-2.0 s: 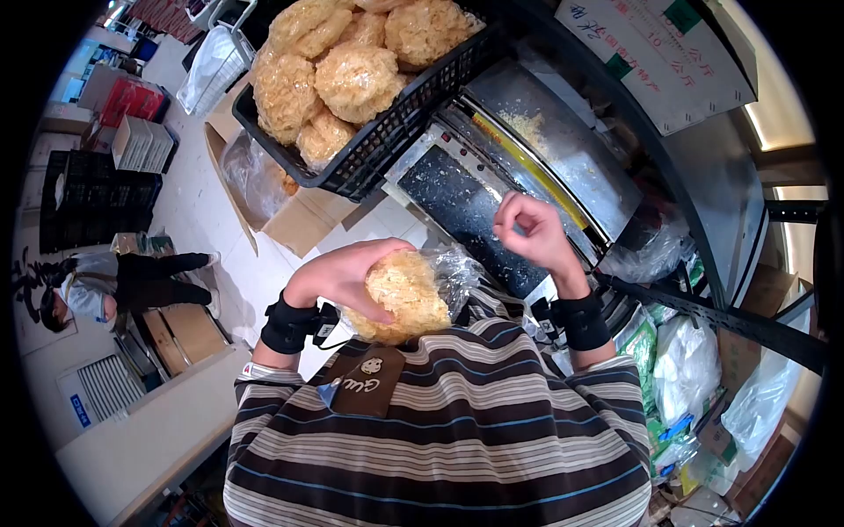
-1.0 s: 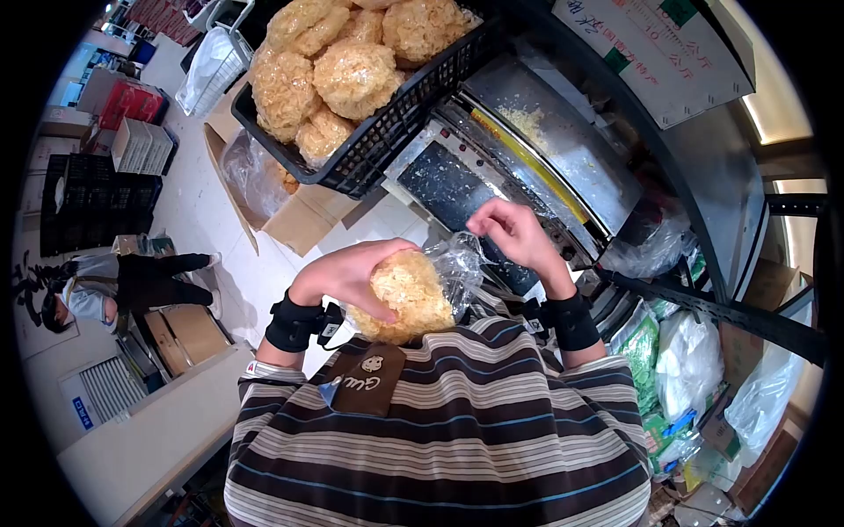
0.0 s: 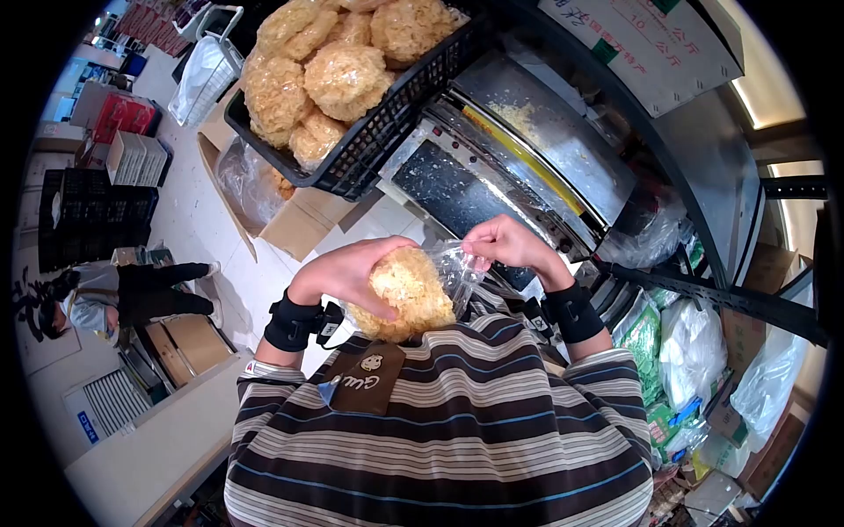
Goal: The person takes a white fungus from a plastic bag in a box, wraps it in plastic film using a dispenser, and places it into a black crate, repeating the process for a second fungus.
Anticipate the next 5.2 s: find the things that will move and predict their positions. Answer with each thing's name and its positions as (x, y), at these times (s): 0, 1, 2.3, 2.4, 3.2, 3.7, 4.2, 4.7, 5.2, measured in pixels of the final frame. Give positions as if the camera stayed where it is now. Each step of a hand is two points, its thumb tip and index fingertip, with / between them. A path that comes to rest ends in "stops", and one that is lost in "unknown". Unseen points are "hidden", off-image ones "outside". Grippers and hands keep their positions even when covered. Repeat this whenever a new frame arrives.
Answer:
white fungus in clear film: (406, 292) (404, 291) (410, 293) (410, 290) (416, 282) (410, 286) (401, 286) (400, 203) (415, 200)
clear plastic film: (452, 271) (443, 272) (461, 282) (461, 279) (430, 252) (419, 255) (411, 264) (403, 206) (416, 211)
left hand: (398, 313)/(425, 245) (393, 316)/(421, 243) (399, 319)/(436, 245) (401, 319)/(437, 244) (402, 316)/(432, 233) (396, 315)/(410, 211) (386, 316)/(421, 245) (394, 217)/(381, 146) (404, 204)/(398, 166)
right hand: (472, 243)/(471, 252) (437, 238)/(458, 250) (459, 260)/(457, 256) (457, 263)/(459, 260) (426, 216)/(437, 232) (402, 232)/(411, 234) (388, 262)/(374, 277) (451, 196)/(427, 139) (442, 191)/(433, 141)

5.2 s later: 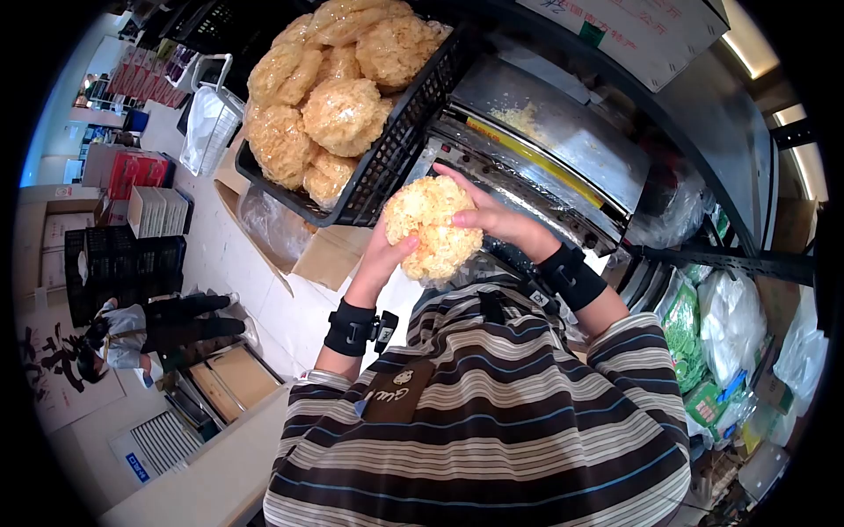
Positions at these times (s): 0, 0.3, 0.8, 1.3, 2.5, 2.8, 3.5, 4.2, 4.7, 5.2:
white fungus in clear film: (433, 227) (453, 248) (412, 216) (424, 285) (420, 287) (426, 289) (431, 296) (439, 293) (434, 298) (435, 299)
clear plastic film: (435, 237) (465, 256) (437, 211) (448, 266) (458, 256) (468, 270) (480, 280) (484, 269) (491, 274) (488, 277)
left hand: (421, 233)/(411, 193) (432, 247)/(438, 192) (399, 245)/(399, 196) (413, 318)/(435, 227) (427, 310)/(427, 240) (431, 319)/(435, 245) (431, 327)/(443, 255) (439, 330)/(455, 255) stops
right hand: (455, 216)/(440, 164) (446, 226)/(434, 193) (446, 240)/(450, 139) (459, 301)/(429, 215) (487, 219)/(487, 234) (490, 240)/(478, 267) (491, 266)/(484, 256) (484, 208)/(476, 216) (496, 235)/(488, 234) (493, 251)/(489, 243)

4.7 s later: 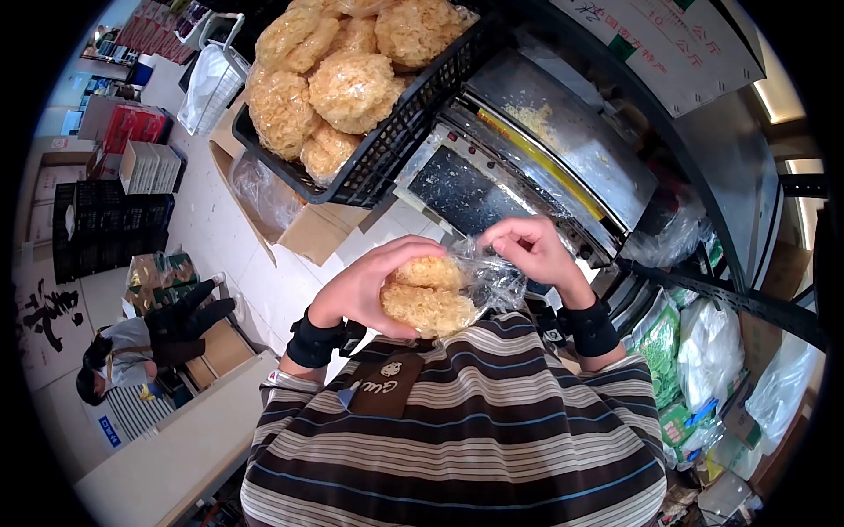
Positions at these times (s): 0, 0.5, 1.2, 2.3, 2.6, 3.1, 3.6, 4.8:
white fungus in clear film: (427, 295) (427, 296) (430, 297) (442, 306) stops
clear plastic film: (488, 277) (484, 279) (489, 282) (496, 294) stops
left hand: (422, 330)/(450, 250) (422, 327)/(452, 251) (426, 332)/(454, 254) (434, 337)/(465, 262) (435, 339)/(464, 261) (433, 345)/(464, 264) (438, 350)/(471, 271) (438, 341)/(469, 264)
right hand: (498, 237)/(489, 235) (492, 253)/(489, 244) (508, 252)/(506, 255) (494, 276)/(505, 264) (495, 267)/(503, 262) (504, 263)/(508, 252) (492, 260)/(495, 276) (507, 282)/(496, 261)

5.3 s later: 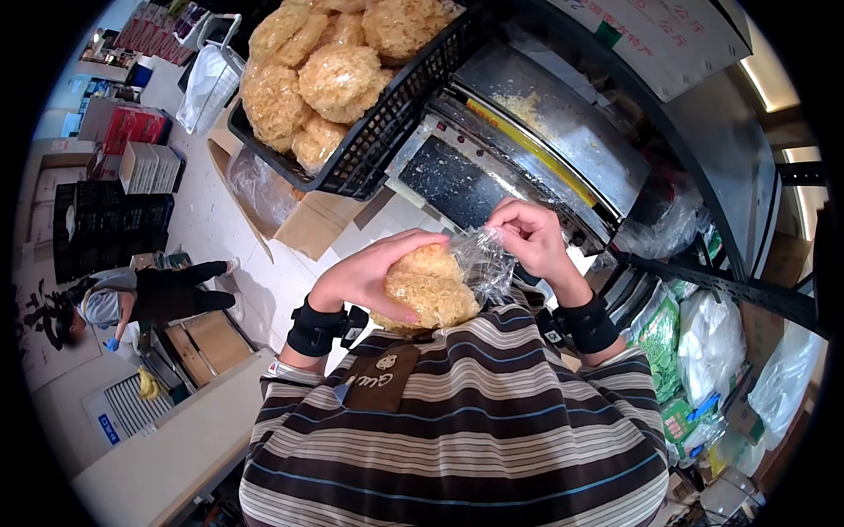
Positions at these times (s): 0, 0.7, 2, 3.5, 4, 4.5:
white fungus in clear film: (427, 286) (432, 293) (428, 285) (427, 298) (426, 307) (405, 244)
clear plastic film: (484, 262) (484, 264) (456, 261) (437, 288) (435, 299) (405, 244)
left hand: (423, 318)/(455, 236) (418, 325)/(469, 256) (422, 315)/(453, 236) (417, 337)/(433, 240) (415, 344)/(454, 258) (393, 254)/(402, 187)
right hand: (495, 230)/(493, 230) (495, 226)/(492, 222) (458, 217)/(445, 210) (411, 243)/(396, 252) (413, 266)/(386, 265) (445, 182)/(410, 196)

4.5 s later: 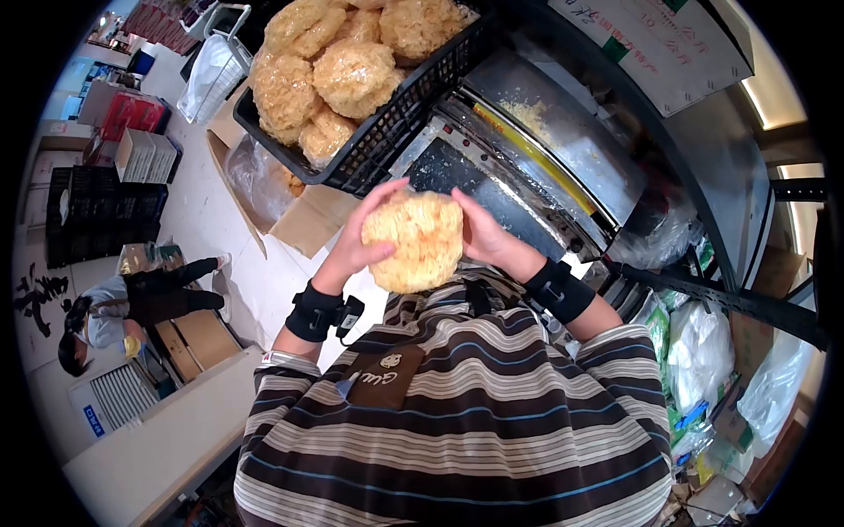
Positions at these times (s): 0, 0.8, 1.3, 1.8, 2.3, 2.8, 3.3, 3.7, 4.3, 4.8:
white fungus in clear film: (414, 241) (415, 165) (400, 194) (324, 206) (241, 215) (235, 167) (295, 5) (354, 13) (353, 2) (354, 10)
clear plastic film: (414, 241) (415, 165) (403, 194) (327, 205) (241, 215) (235, 167) (295, 5) (354, 13) (353, 2) (354, 10)
left hand: (405, 249)/(414, 184) (417, 169)/(373, 128) (360, 185)/(396, 156) (281, 194)/(324, 159) (216, 202)/(249, 169) (213, 152)/(247, 123) (274, 19)/outside (333, 29)/outside (325, 21)/outside (309, 34)/(306, 5)
right hand: (456, 182)/(419, 194) (461, 170)/(468, 130) (444, 141)/(431, 114) (327, 160)/(315, 120) (222, 221)/(205, 177) (204, 160)/(192, 130) (324, 36)/outside (387, 58)/(415, 1) (377, 40)/outside (411, 6)/outside

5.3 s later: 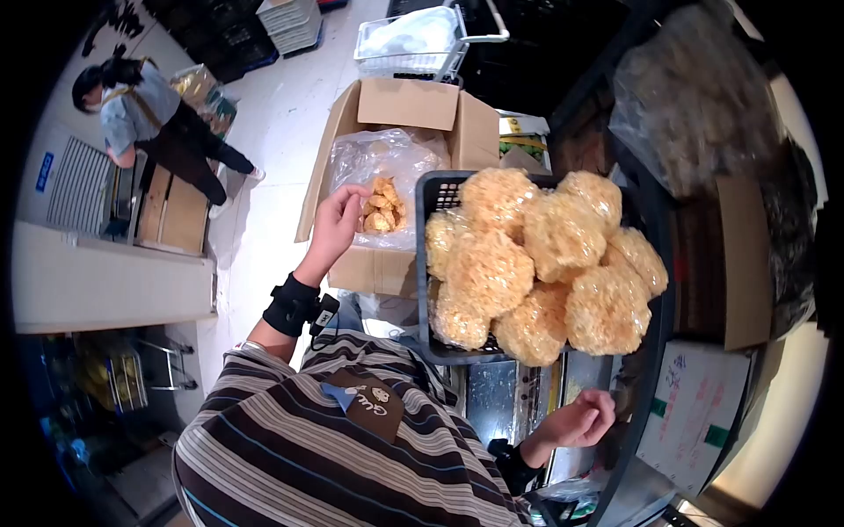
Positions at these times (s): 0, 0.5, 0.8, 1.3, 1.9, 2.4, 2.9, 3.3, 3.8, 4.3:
left hand: (367, 194)/(377, 193) (310, 192)/(305, 205) (317, 196)/(317, 199) (348, 213)/(350, 207) (344, 197)/(344, 190) (344, 196)/(344, 183) (347, 195)/(350, 185) (348, 195)/(351, 186) (353, 193)/(351, 184) (366, 184)/(355, 186)
right hand: (602, 407)/(604, 392) (386, 254)/(384, 249) (373, 190)/(371, 191) (405, 227)/(403, 231) (336, 213)/(337, 212) (362, 204)/(366, 204) (354, 217)/(361, 216) (358, 213)/(363, 214) (395, 201)/(396, 205) (394, 191)/(390, 195)

